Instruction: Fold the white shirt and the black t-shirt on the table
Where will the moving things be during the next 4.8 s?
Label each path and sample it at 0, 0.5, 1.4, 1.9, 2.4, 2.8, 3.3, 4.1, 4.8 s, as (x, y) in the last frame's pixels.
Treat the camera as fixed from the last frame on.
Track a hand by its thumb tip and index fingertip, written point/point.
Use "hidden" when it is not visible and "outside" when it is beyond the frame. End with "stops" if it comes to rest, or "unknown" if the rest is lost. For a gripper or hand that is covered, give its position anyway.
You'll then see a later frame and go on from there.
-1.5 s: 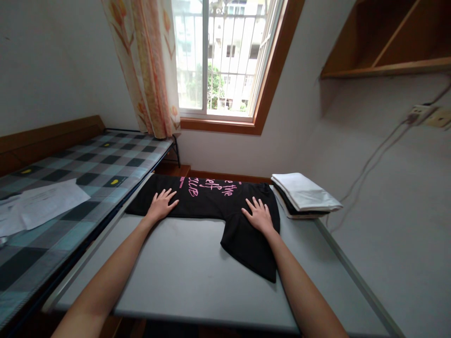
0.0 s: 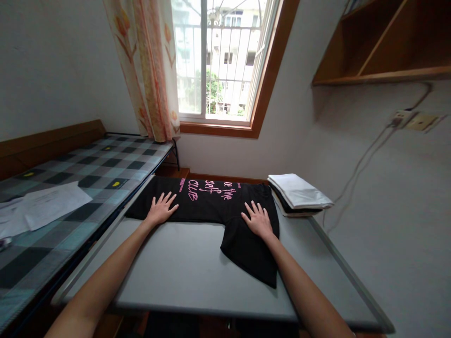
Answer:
black t-shirt with pink lettering: (214, 205) (214, 208) (213, 214) (214, 215) (214, 215) (213, 214) (212, 214) (213, 214) (214, 203)

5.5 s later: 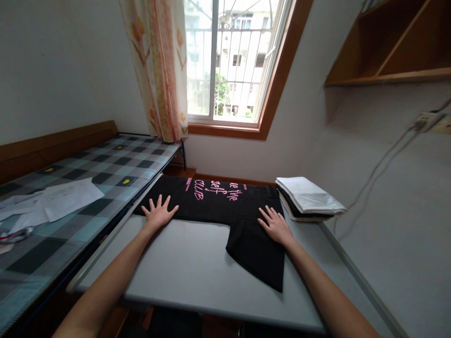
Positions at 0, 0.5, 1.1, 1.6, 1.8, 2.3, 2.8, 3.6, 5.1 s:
black t-shirt with pink lettering: (221, 205) (220, 205) (219, 205) (220, 204) (214, 201) (213, 200) stops
left hand: (178, 206)/(169, 197) (190, 212)/(189, 204) (233, 249)/(244, 243) (245, 246)/(248, 245) (242, 205)/(236, 212) (236, 209)/(234, 203) (229, 208)/(230, 201) (228, 206)/(228, 202) (228, 204)/(225, 199)
right hand: (259, 220)/(260, 209) (273, 217)/(269, 214) (281, 214)/(275, 215) (277, 215)/(273, 219) (291, 211)/(279, 212) (268, 210)/(267, 205) (262, 202)/(260, 201) (258, 197)/(257, 198) (274, 210)/(272, 212)

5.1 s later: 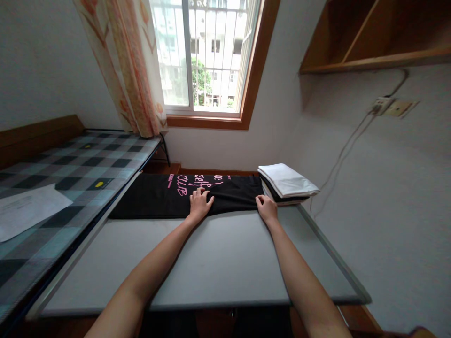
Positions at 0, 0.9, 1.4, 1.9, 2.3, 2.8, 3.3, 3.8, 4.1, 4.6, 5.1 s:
left hand: (212, 197)/(210, 192) (225, 212)/(229, 205) unknown
right hand: (257, 198)/(255, 199) (251, 196)/(249, 194) (233, 182)/(233, 182) (250, 192)/(251, 190) (256, 197)/(254, 196) (261, 196)/(260, 197) (259, 198)/(258, 199) (257, 198)/(257, 199) (258, 200)/(258, 199) (263, 202)/(260, 200) (245, 199)/(244, 199)

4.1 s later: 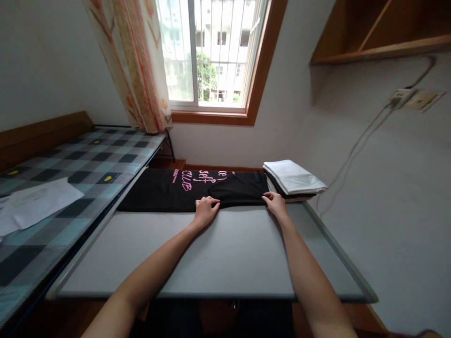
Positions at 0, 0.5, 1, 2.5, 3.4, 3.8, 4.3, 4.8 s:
black t-shirt with pink lettering: (199, 190) (199, 190) (199, 190) (199, 190) (198, 194) (195, 205) (198, 197) (199, 196)
left hand: (219, 202)/(220, 203) (218, 204)/(220, 204) (230, 216)/(234, 210) (195, 208)/(201, 205) (119, 218)/(126, 217) unknown
right hand: (263, 197)/(263, 196) (267, 198)/(264, 197) (249, 195)/(248, 195) (260, 206)/(255, 204) (276, 217)/(268, 214) (288, 236)/(280, 236) (266, 202)/(263, 202) (265, 199)/(263, 198)

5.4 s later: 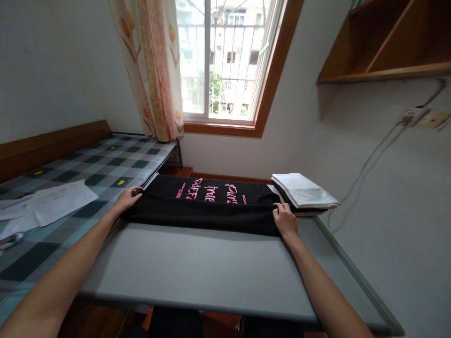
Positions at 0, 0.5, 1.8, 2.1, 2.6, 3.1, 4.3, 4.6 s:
left hand: (142, 195)/(143, 190) (144, 195)/(143, 190) (136, 190)/(135, 189) (138, 191)/(136, 192) (143, 192)/(140, 191) (149, 195)/(148, 190) (207, 223)/(212, 210) (189, 202)/(192, 199)
right hand: (275, 209)/(273, 205) (277, 211)/(275, 205) (277, 205)/(275, 206) (276, 209)/(274, 208) (274, 207)/(273, 209) (277, 207)/(275, 208) (259, 215)/(258, 207) (271, 209)/(271, 210)

